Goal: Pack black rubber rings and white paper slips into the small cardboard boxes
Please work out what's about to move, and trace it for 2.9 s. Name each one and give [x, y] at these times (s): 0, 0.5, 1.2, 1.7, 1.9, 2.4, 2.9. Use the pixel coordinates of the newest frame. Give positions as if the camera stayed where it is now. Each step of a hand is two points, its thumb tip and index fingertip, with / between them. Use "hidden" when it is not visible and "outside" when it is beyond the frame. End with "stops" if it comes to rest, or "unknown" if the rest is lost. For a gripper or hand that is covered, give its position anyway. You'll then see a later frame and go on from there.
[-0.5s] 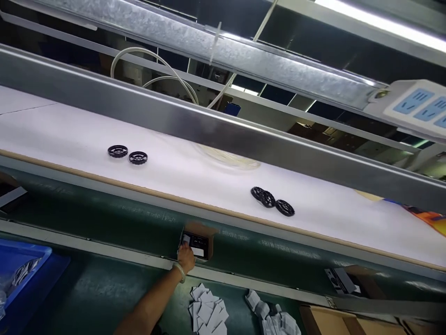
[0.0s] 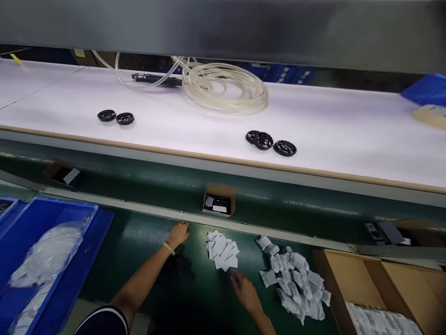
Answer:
white paper slip: hidden [231, 264] [214, 278] [218, 281] [218, 283] [211, 283] [213, 290]
small grey-white sachet: hidden hidden hidden hidden hidden [289, 316] [264, 301]
left hand: [188, 234]/[190, 227] [182, 249]/[183, 251] [215, 283]/[212, 283] [211, 293]/[214, 296] [211, 290]/[216, 295] [208, 296]/[211, 297] [225, 299]/[215, 297]
right hand: [233, 278]/[230, 274] [233, 276]/[230, 272] [221, 290]/[219, 292] [292, 306]/[282, 293] [296, 307]/[284, 297] [278, 320]/[270, 304] [271, 310]/[276, 302]

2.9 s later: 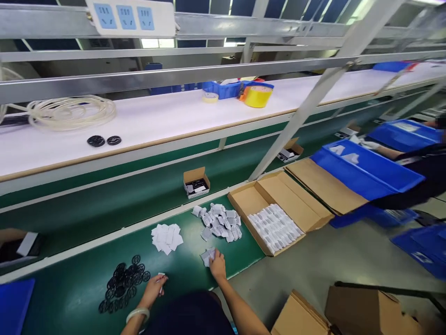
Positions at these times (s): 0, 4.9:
white paper slip: [161, 275] [113, 213]
left hand: [169, 274]/[167, 281] [147, 240]/[148, 226]

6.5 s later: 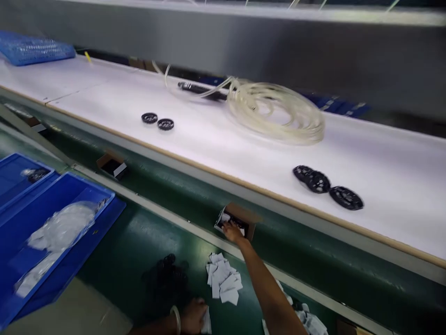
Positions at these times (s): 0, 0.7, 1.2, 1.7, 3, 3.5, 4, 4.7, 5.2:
small grey-white sachet: [225, 218] [240, 230] [240, 230] [240, 230] [240, 230] hidden hidden hidden hidden
small grey-white sachet: [195, 313] [204, 324] hidden hidden [154, 272] [157, 187] [198, 203] stops
white paper slip: hidden hidden hidden hidden [240, 284] [223, 273] [206, 261] [179, 203] [190, 206]
right hand: [224, 228]/[223, 225] [213, 328]/[214, 316] unknown

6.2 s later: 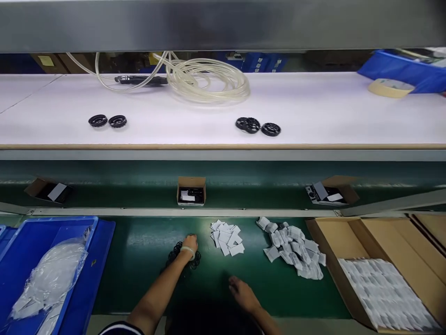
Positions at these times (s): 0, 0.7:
left hand: [197, 242]/[198, 243] [223, 244]/[225, 237]
right hand: [231, 286]/[228, 282] [267, 312]/[261, 304]

